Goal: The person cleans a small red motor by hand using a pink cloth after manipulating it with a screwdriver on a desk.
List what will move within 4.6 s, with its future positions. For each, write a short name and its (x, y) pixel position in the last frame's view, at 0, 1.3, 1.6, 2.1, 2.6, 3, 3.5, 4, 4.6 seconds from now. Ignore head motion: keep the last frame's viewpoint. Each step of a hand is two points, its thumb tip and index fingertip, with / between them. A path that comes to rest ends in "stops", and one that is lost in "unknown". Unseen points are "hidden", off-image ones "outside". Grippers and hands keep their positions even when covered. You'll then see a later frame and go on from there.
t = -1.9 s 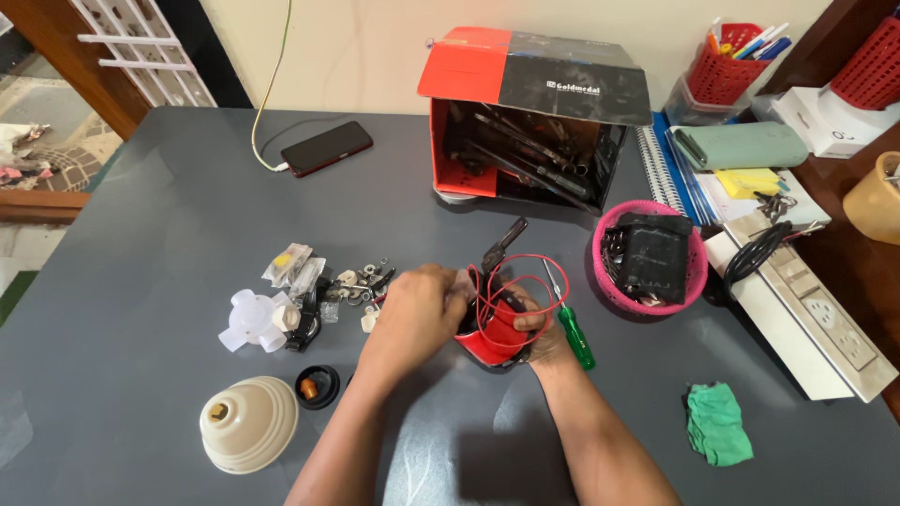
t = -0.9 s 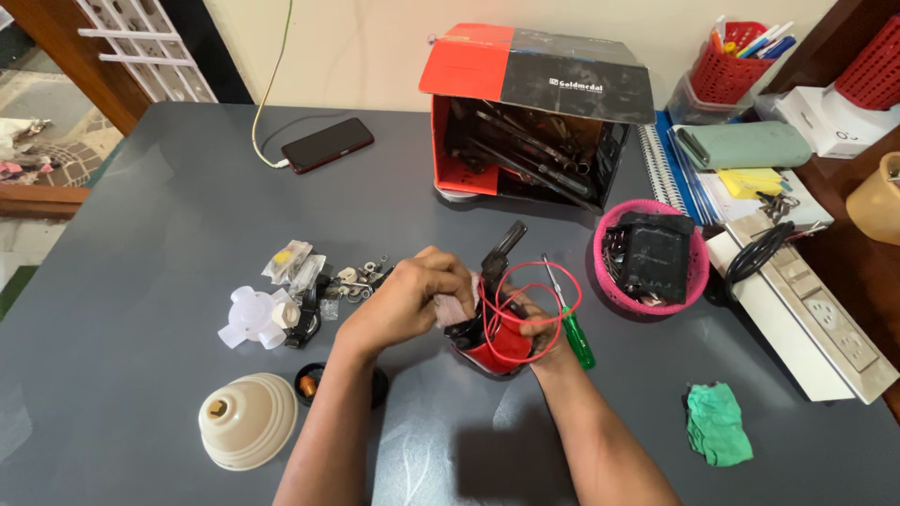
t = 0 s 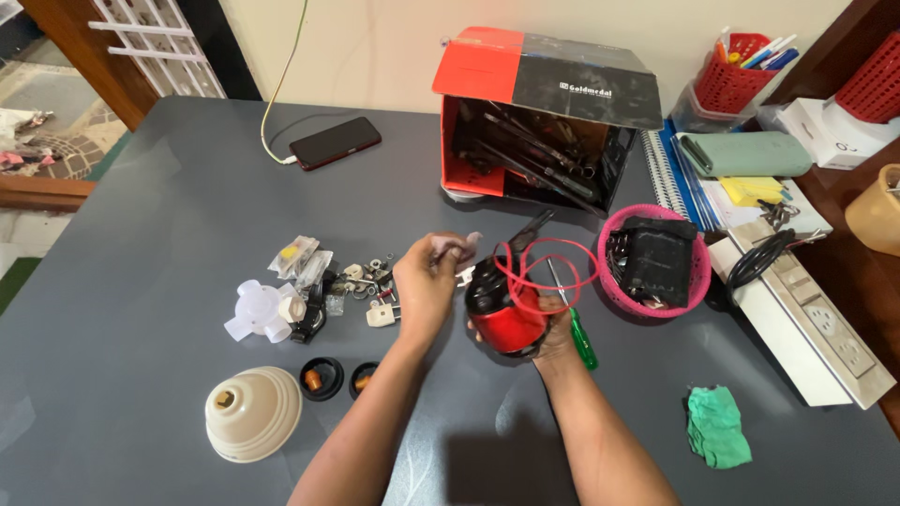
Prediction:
small red and black motor with red wire: (505, 309) (539, 297) (529, 279) (498, 278) (484, 275) (485, 276) (472, 285) stops
pink cloth: (454, 247) (507, 278) (469, 257) (441, 240) (588, 328) (502, 264) (407, 252) (465, 240) (470, 256)
left hand: (454, 250)/(461, 244) (492, 284)/(510, 267) (463, 263)/(466, 252) (450, 244)/(444, 242) (557, 336)/(582, 319) (489, 271)/(487, 254) (393, 241)/(393, 241) (460, 264)/(467, 233) (485, 283)/(497, 257)
right hand: (541, 304)/(496, 264) (578, 281)/(513, 272) (579, 269)/(511, 256) (498, 291)/(511, 243) (484, 290)/(504, 247) (464, 301)/(489, 251) (459, 311)/(495, 260) (463, 300)/(484, 259) (475, 317)/(493, 255)

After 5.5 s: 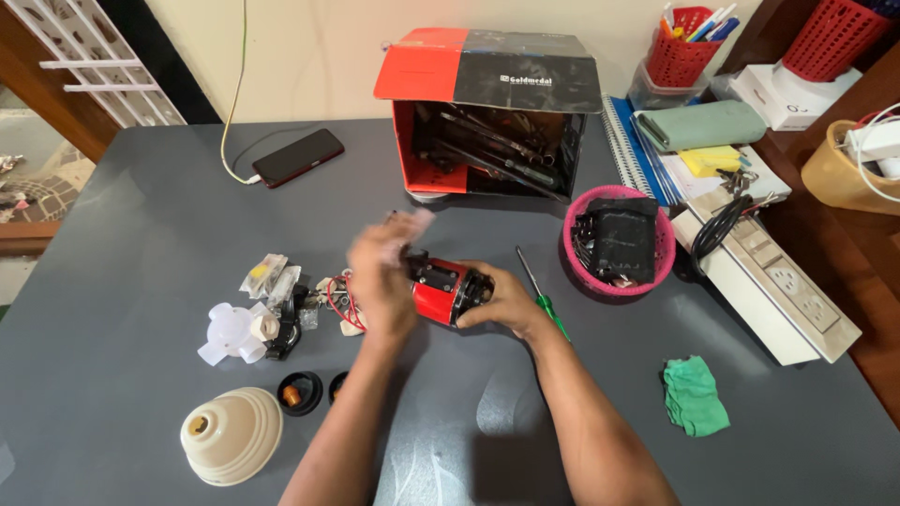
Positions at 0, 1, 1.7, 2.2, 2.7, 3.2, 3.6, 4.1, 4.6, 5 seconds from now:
pink cloth: (408, 231) (393, 222) (390, 213) (396, 216) (348, 193) (377, 240) (384, 246) (424, 262) (444, 264) (458, 257)
left hand: (400, 243)/(406, 230) (394, 230)/(390, 227) (406, 263)/(417, 228) (404, 271)/(420, 242) (357, 229)/(366, 181) (380, 267)/(378, 234) (384, 269)/(384, 242) (412, 259)/(419, 241) (426, 260)/(404, 250) (418, 260)/(424, 257)
right hand: (464, 327)/(452, 268) (442, 334)/(439, 257) (438, 325)/(443, 259) (440, 323)/(444, 261) (438, 323)/(439, 264) (438, 322)/(442, 262) (438, 320)/(442, 262) (439, 323)/(443, 263) (463, 269)/(465, 267) (478, 258)/(480, 257)

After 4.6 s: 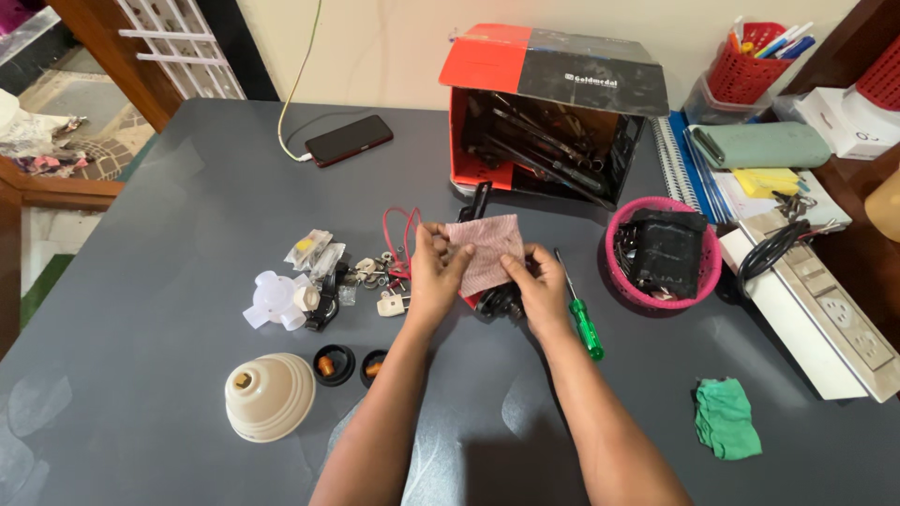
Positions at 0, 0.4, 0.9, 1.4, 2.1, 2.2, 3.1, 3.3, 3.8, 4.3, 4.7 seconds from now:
small red and black motor with red wire: (487, 284) (487, 284) (487, 284) (496, 268) (490, 268) (495, 267) (472, 260) (474, 259) (481, 266) (468, 265) (484, 276)
pink cloth: (487, 253) (500, 248) (493, 252) (477, 245) (484, 216) (485, 217) (516, 254) (516, 262) (443, 252) (437, 231) (439, 236)
left hand: (469, 246)/(450, 234) (463, 245)/(469, 243) (492, 269)/(482, 224) (474, 263)/(468, 253) (481, 244)/(497, 224) (485, 246)/(500, 224) (504, 296)/(519, 270) (497, 299)/(517, 278) (429, 260)/(432, 245) (416, 232)/(431, 219) (439, 249)/(467, 237)
right hand: (503, 260)/(505, 258) (519, 252)/(521, 251) (516, 265)/(515, 253) (494, 287)/(515, 235) (482, 301)/(513, 233) (484, 303)/(514, 233) (485, 287)/(495, 259) (485, 293)/(492, 266) (477, 297)/(499, 250) (485, 289)/(493, 245) (531, 263)/(514, 231)

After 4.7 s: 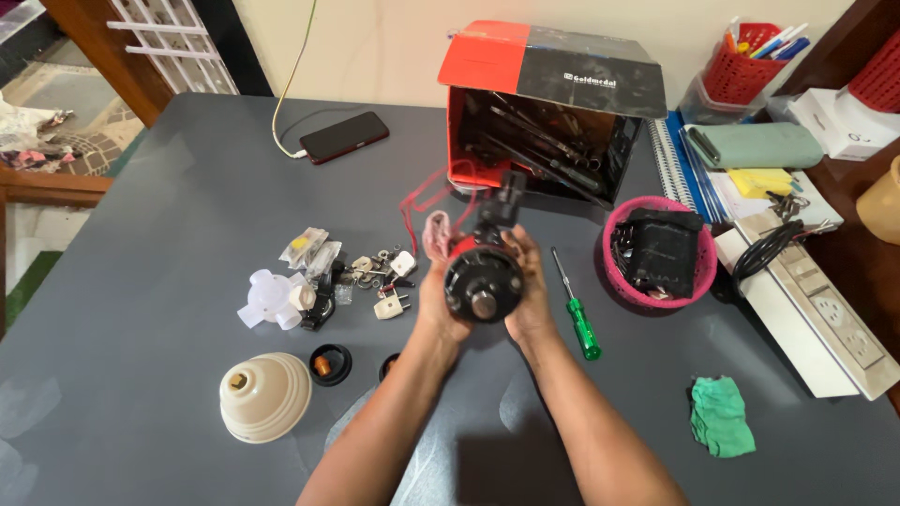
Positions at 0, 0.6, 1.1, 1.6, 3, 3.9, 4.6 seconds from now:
small red and black motor with red wire: (482, 275) (512, 277) (501, 286) (518, 263) (514, 261) (502, 272) (502, 279)
pink cloth: (437, 235) (463, 246) (469, 247) (433, 211) (505, 268) (485, 228) (481, 235)
left hand: (437, 248)/(465, 236) (452, 251)/(469, 228) (464, 259)/(481, 242) (417, 229)/(423, 211) (523, 296)/(516, 275) (494, 234)/(502, 222) (484, 238)/(484, 233)
right hand: (530, 263)/(513, 230) (531, 263)/(508, 251) (538, 251)/(523, 258) (556, 258)/(543, 250) (554, 256)/(536, 252) stops

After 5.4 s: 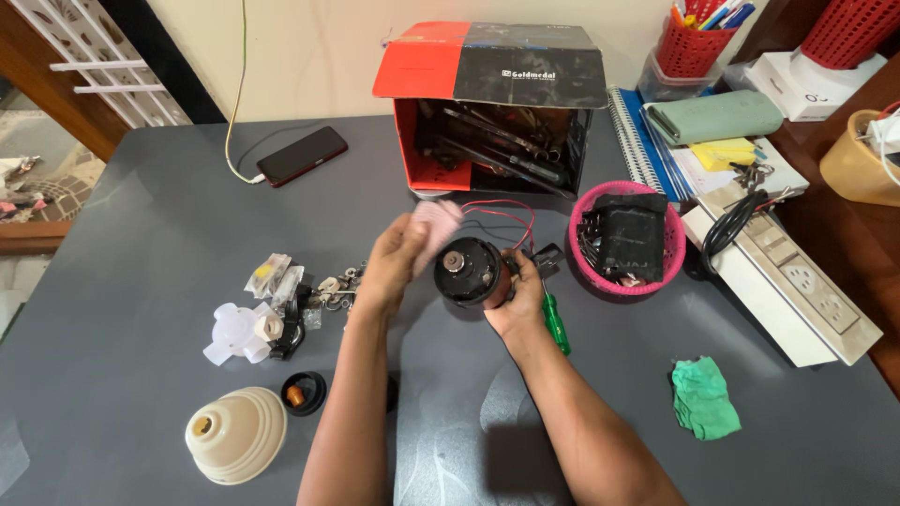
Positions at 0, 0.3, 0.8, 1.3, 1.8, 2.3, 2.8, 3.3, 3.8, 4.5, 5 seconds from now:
small red and black motor with red wire: (474, 273) (468, 286) (480, 273) (477, 278) (475, 274) (480, 278) (473, 279) (470, 278) (466, 274) (471, 293) (469, 297)
pink cloth: (435, 228) (496, 291) (440, 255) (440, 284) (416, 225) (464, 254) (459, 251) (452, 241) (431, 232) (476, 318) hidden
left hand: (427, 224)/(439, 224) (498, 279)/(505, 265) (446, 251)/(443, 243) (437, 281)/(427, 289) (409, 248)/(395, 234) (461, 255)/(460, 218) (451, 242)/(454, 243) (454, 241)/(457, 243) (424, 241)/(414, 213) (464, 318)/(481, 309) (475, 294)/(475, 288)
right hand: (518, 253)/(506, 255) (513, 252)/(483, 243) (523, 257)/(512, 258) (520, 263)/(507, 264) (523, 263)/(510, 262) (525, 260)/(508, 260) (518, 255)/(506, 258) (519, 252)/(504, 255) (516, 254)/(501, 256) (508, 255)/(494, 261) (485, 261)/(475, 265)

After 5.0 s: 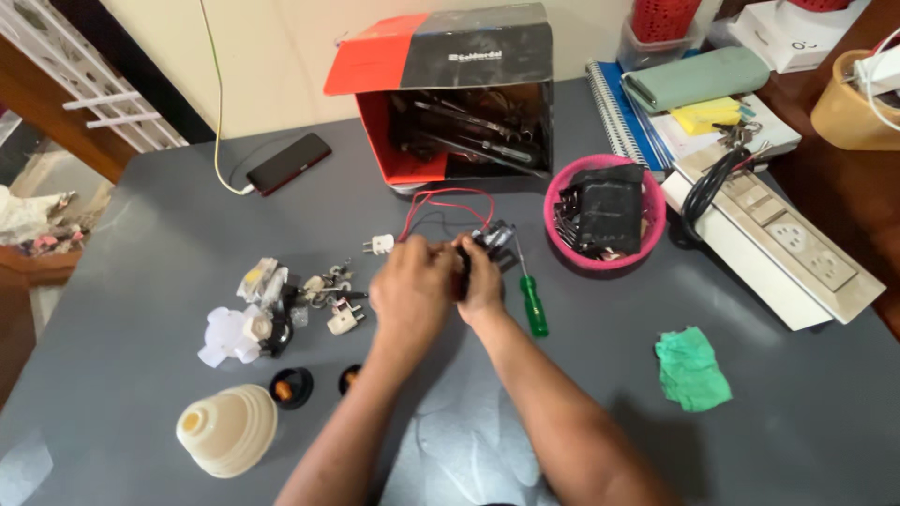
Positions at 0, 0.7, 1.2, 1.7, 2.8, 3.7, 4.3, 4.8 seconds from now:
small red and black motor with red wire: (453, 273) (429, 271) (438, 275) (459, 276) (445, 297) (489, 297) (468, 273) (426, 246)
pink cloth: hidden hidden hidden (476, 240) (437, 259) (477, 274) (443, 237) hidden
left hand: (448, 266)/(448, 260) (458, 255)/(455, 246) (480, 283)/(474, 273) (459, 256)/(454, 250) (420, 257)/(434, 245) (462, 255)/(479, 244) (441, 233)/(452, 230) (380, 237)/(389, 224)
right hand: (468, 236)/(459, 240) (463, 240)/(448, 245) (482, 233)/(467, 215) (490, 236)/(462, 232) (512, 225)/(456, 241) (536, 228)/(475, 236) (541, 228)/(482, 235) (475, 233)/(451, 219)

